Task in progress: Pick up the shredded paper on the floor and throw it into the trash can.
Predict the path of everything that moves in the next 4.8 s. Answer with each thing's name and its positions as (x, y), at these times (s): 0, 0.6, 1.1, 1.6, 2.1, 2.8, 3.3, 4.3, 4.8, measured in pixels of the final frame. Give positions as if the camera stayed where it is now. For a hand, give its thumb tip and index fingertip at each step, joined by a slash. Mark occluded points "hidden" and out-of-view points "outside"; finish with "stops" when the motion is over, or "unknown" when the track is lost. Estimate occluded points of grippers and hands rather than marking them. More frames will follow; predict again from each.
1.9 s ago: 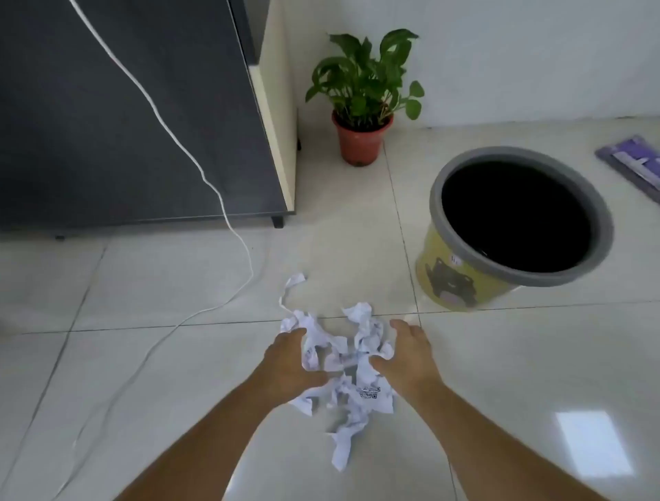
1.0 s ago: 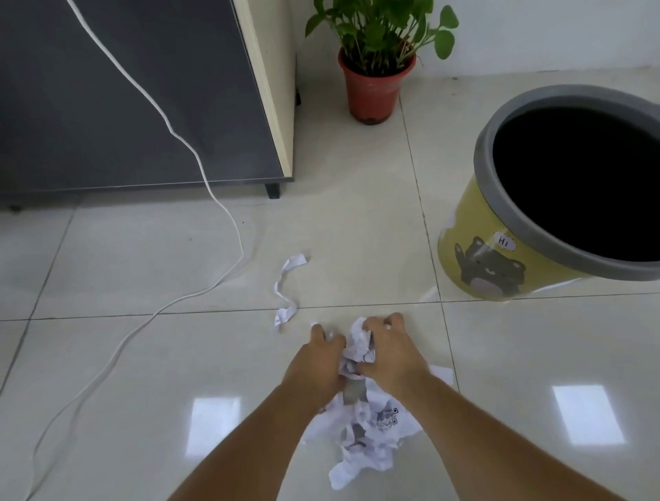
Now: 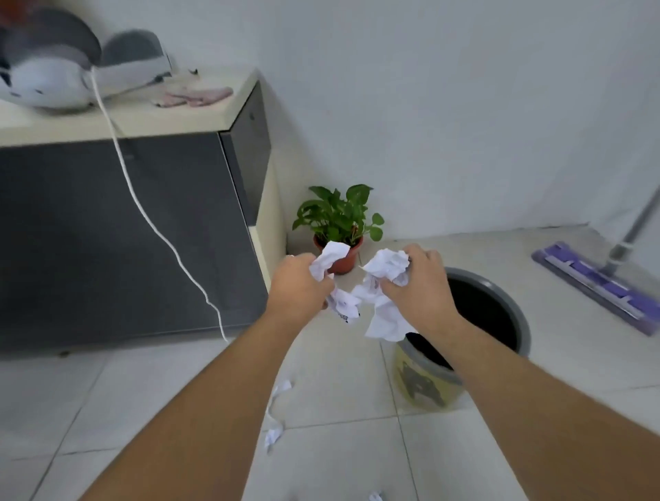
small handful of white paper scraps: (334, 279) (467, 234) (457, 326) hidden hidden hidden hidden hidden hidden
large handful of white paper scraps: (386, 289) (488, 255) (462, 297) (442, 347) stops
wad of white paper scraps with black print: outside outside outside outside outside outside outside (402, 226) (448, 251)
left hand: (323, 280)/(324, 284) (433, 243)/(425, 247) (458, 312)/(438, 290) (397, 315)/(380, 282) outside/(293, 458) outside outside/(328, 496) (383, 239)/(379, 217) (433, 266)/(429, 243)
right hand: (385, 277)/(396, 259) (488, 238)/(505, 217) (459, 302)/(482, 276) (425, 301)/(447, 280) (337, 461)/(354, 423) outside outside/(338, 495) (402, 233)/(406, 204) (450, 258)/(454, 230)

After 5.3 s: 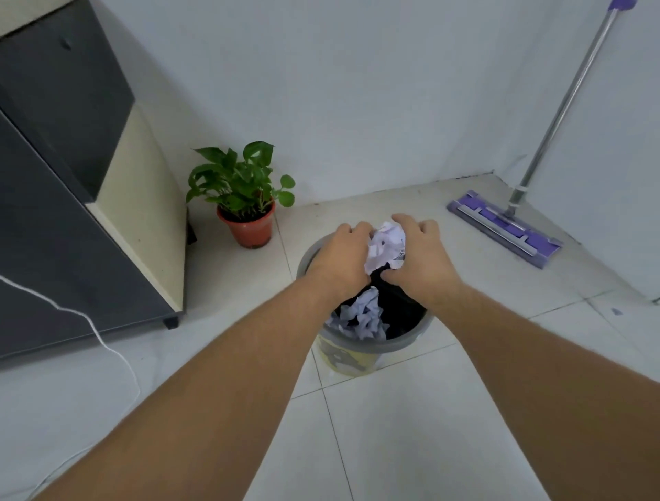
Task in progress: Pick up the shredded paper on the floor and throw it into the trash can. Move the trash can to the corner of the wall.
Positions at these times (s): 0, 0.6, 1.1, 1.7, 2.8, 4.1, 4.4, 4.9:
yellow trash can with gray rim: (363, 310) (363, 310) (363, 310) (363, 310) (363, 310) (363, 310) (364, 298) (375, 243)
twisted white paper strip: (163, 436) (163, 436) (163, 436) (204, 421) (379, 196) hidden hidden hidden
left hand: (366, 274)/(369, 234) (232, 315)/(218, 267) (181, 464)/(188, 390) (204, 427)/(205, 429) (353, 215)/(356, 207) (321, 282)/(299, 269) (309, 285)/(301, 279) (295, 234)/(290, 231)
right hand: (386, 272)/(394, 219) (277, 309)/(289, 264) (231, 421)/(238, 374) (231, 453)/(240, 406) (393, 230)/(420, 178) (418, 296)/(443, 272) (423, 307)/(432, 278) (450, 254)/(453, 230)

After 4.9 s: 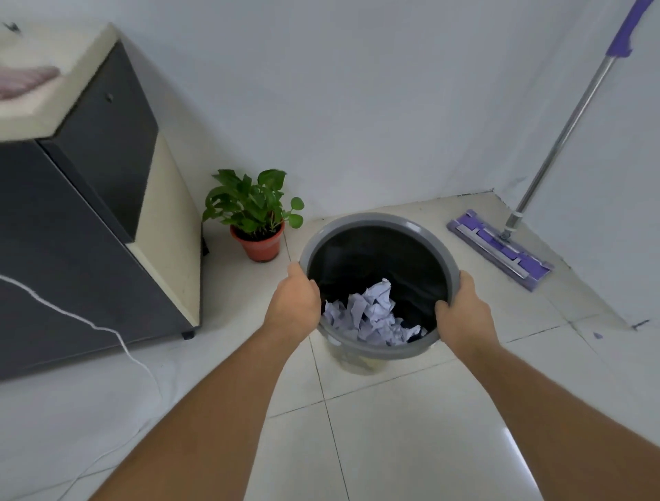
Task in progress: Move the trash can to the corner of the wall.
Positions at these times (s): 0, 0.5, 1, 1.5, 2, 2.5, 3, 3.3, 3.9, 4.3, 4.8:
yellow trash can with gray rim: (377, 292) outside hidden hidden hidden hidden hidden hidden outside outside outside

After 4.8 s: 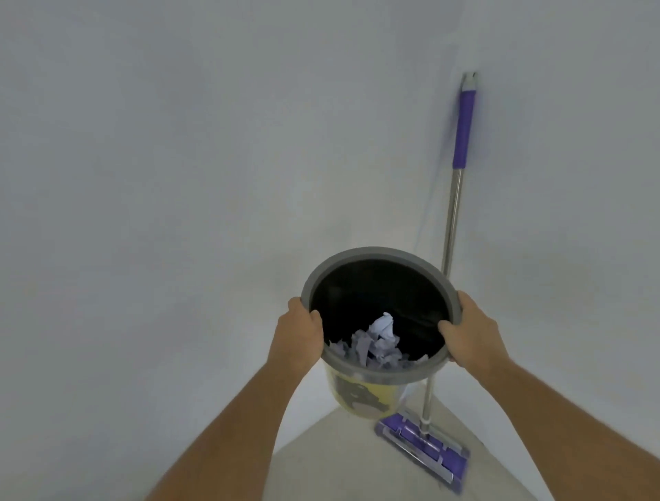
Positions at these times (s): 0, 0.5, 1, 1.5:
yellow trash can with gray rim: (379, 327) (366, 433) (357, 484) (356, 492)
left hand: (312, 307)/(304, 304) (320, 424)/(314, 417) (320, 482)/(314, 477) (320, 492)/(313, 484)
right hand: (444, 324)/(444, 298) (409, 436)/(410, 413) (393, 491)/(395, 470) (389, 499)/(392, 477)

